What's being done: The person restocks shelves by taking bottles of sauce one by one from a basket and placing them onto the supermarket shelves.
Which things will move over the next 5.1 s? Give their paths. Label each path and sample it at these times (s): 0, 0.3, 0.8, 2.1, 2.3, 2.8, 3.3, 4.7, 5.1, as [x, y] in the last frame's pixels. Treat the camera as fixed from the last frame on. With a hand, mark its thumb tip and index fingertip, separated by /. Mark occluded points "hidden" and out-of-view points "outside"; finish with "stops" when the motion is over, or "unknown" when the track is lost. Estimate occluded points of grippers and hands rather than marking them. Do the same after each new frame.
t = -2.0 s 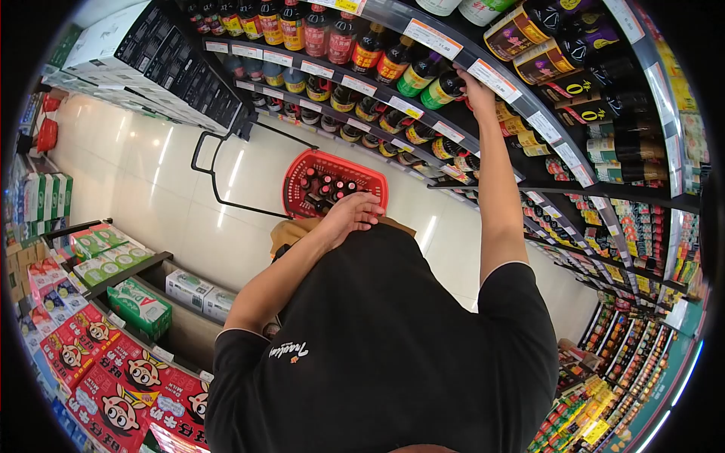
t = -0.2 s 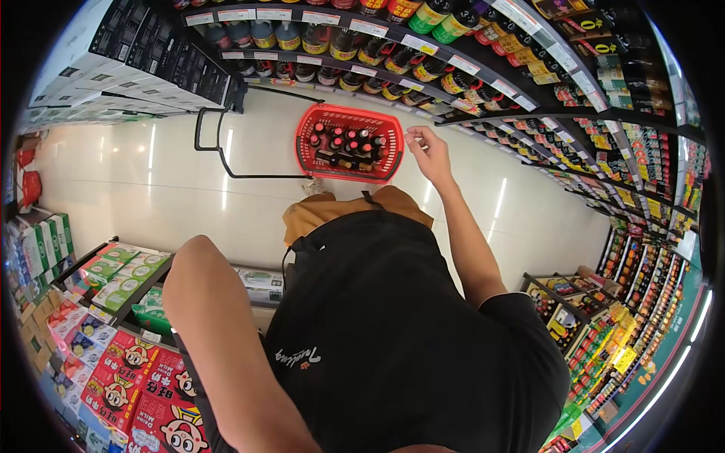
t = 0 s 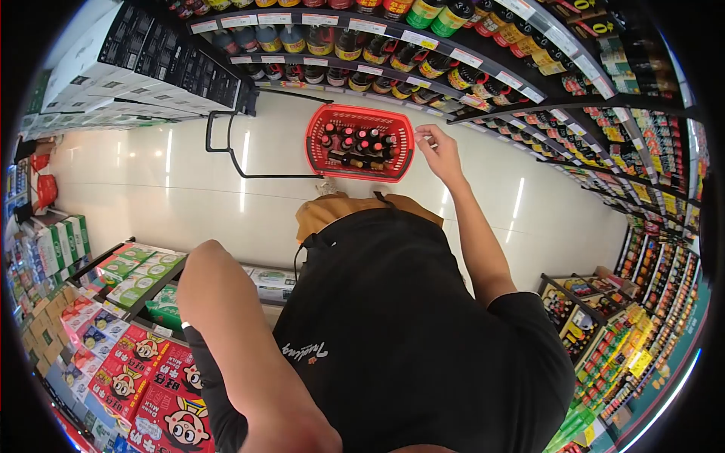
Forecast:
soy sauce bottle with gold cap and red-gold label: hidden hidden hidden [341, 154] [341, 154] [340, 152] [345, 150] [370, 245] [426, 217]

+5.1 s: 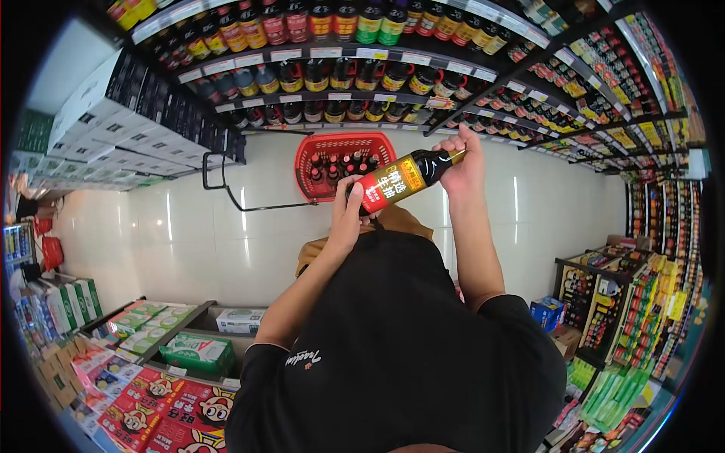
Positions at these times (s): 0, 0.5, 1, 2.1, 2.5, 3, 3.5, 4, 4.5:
soy sauce bottle with gold cap and red-gold label: [403, 178] [466, 107] [468, 34] [412, 33] stops
left hand: [356, 185]/[364, 181] [429, 114]/[429, 113] [418, 145]/[419, 146] [399, 152]/[401, 155] [406, 151]/[408, 153] [409, 162]/[410, 166] [383, 217]/[377, 220] [364, 247]/[361, 246] [361, 249]/[357, 249]
right hand: [463, 126]/[465, 139] [506, 69]/[510, 78] [478, 31]/[482, 34] [413, 2]/[410, 1] [413, 0]/[409, 4] [433, 63]/[431, 63] [410, 178]/[414, 178] [362, 187]/[367, 181] [355, 187]/[362, 185]

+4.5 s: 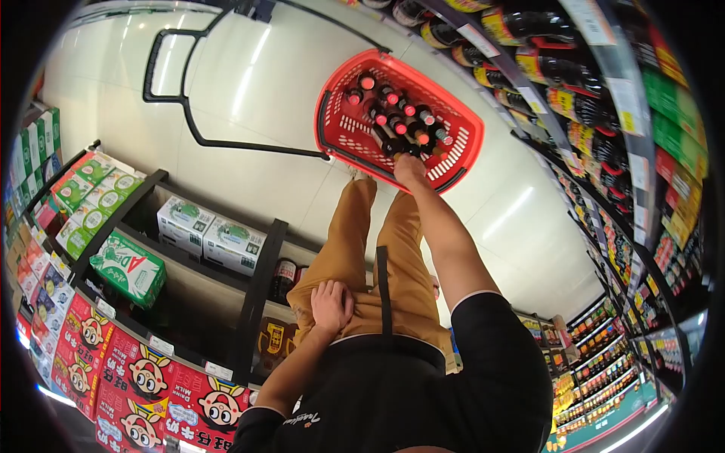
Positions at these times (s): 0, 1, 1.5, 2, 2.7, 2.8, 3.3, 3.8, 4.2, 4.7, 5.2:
soy sauce bottle with gold cap and red-gold label: [389, 142] [445, 405] [518, 452] [548, 438] [659, 309] [674, 293] [692, 247] [673, 183] [673, 184] [688, 221] [684, 204]
left hand: [349, 294]/[344, 290] [387, 320]/[415, 327] outside [510, 435]/[528, 402] [552, 372]/[561, 353] [532, 356]/[535, 333] [539, 358]/[542, 336] [544, 353]/[544, 328] [554, 355]/[553, 328] [546, 363]/[549, 337] [438, 382]/[440, 356]
right hand: [396, 161]/[405, 161] outside [637, 415]/[616, 423] [612, 448]/[608, 434] [681, 316]/[677, 317] [690, 302]/[687, 307] unknown

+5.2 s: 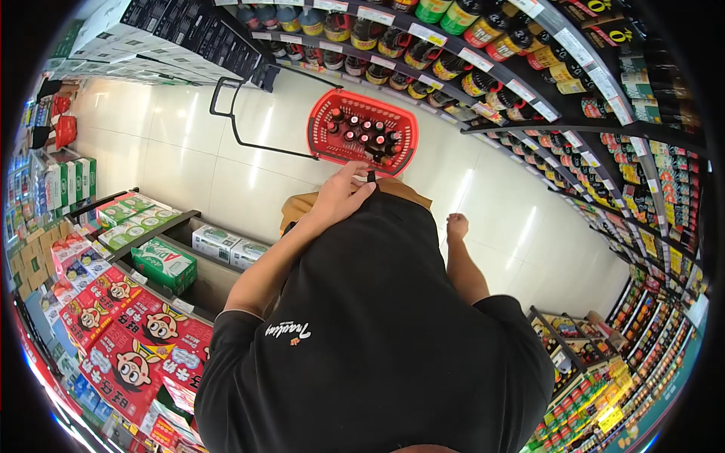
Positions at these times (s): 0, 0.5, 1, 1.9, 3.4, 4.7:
soy sauce bottle with orange cap and yellow-red label: [376, 151] [376, 151] [376, 151] [376, 153] [316, 218] [511, 172]
left hand: [370, 186]/[364, 167] [325, 230]/[325, 221] [343, 230]/[343, 225] [346, 236]/[345, 233] [259, 162]/[308, 172] [404, 153]/[416, 157]
right hand: [454, 215]/[450, 216] [431, 206]/[423, 204] [398, 173]/[397, 169] [381, 163]/[386, 169] [379, 273]/[374, 240] [577, 168]/[568, 185]

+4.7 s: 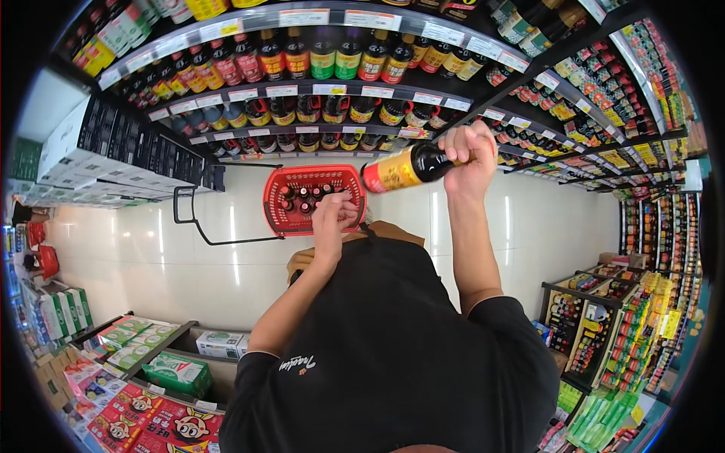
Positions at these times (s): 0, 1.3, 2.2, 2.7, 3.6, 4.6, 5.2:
soy sauce bottle with orange cap and yellow-red label: [413, 166] [438, 65] [420, 66] stops
left hand: [336, 197]/[349, 197] [441, 171]/[427, 158] [442, 175]/[429, 164] [443, 176]/[431, 164] [409, 214]/[399, 197] [350, 291]/[346, 292] [346, 290]/[342, 288]
right hand: [470, 130]/[472, 148] [426, 60]/[433, 63] [423, 32]/[420, 31] [422, 36]/[420, 32] [413, 156]/[412, 157] [341, 209]/[347, 202] [345, 210]/[352, 208]

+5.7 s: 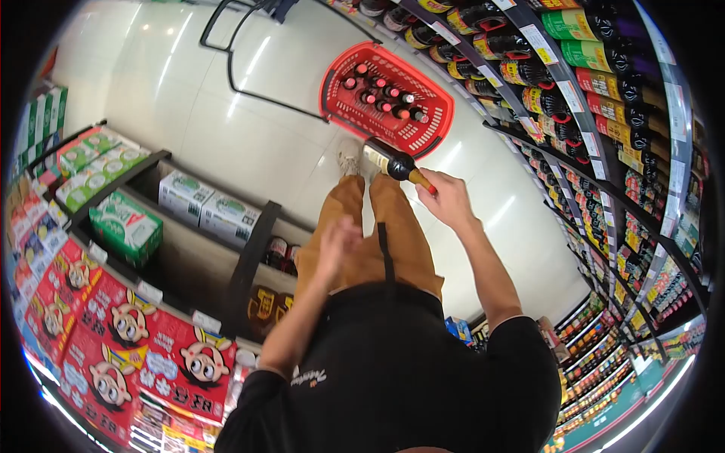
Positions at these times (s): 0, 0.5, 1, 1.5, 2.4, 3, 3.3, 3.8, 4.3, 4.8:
soy sauce bottle with orange cap and yellow-red label: [394, 163] [399, 320] [493, 374] [516, 381] [615, 249] [634, 179] [632, 165] [627, 150] stops
left hand: [344, 222]/[351, 221] [312, 233]/[341, 214] [451, 368]/[446, 331] [466, 345]/[484, 311] [574, 263]/[590, 233] [546, 245]/[542, 214] [546, 243]/[542, 215] [552, 240]/[547, 212] [554, 242]/[551, 214] [545, 248]/[541, 223]
right hand: [421, 189]/[421, 174] [480, 348]/[496, 342] [616, 341]/[589, 353] [578, 389]/[575, 373] [602, 245]/[607, 229] [625, 168]/[635, 169] [620, 154]/[634, 156] [620, 145]/[631, 140] [610, 147]/[623, 143] [613, 144]/[624, 144]

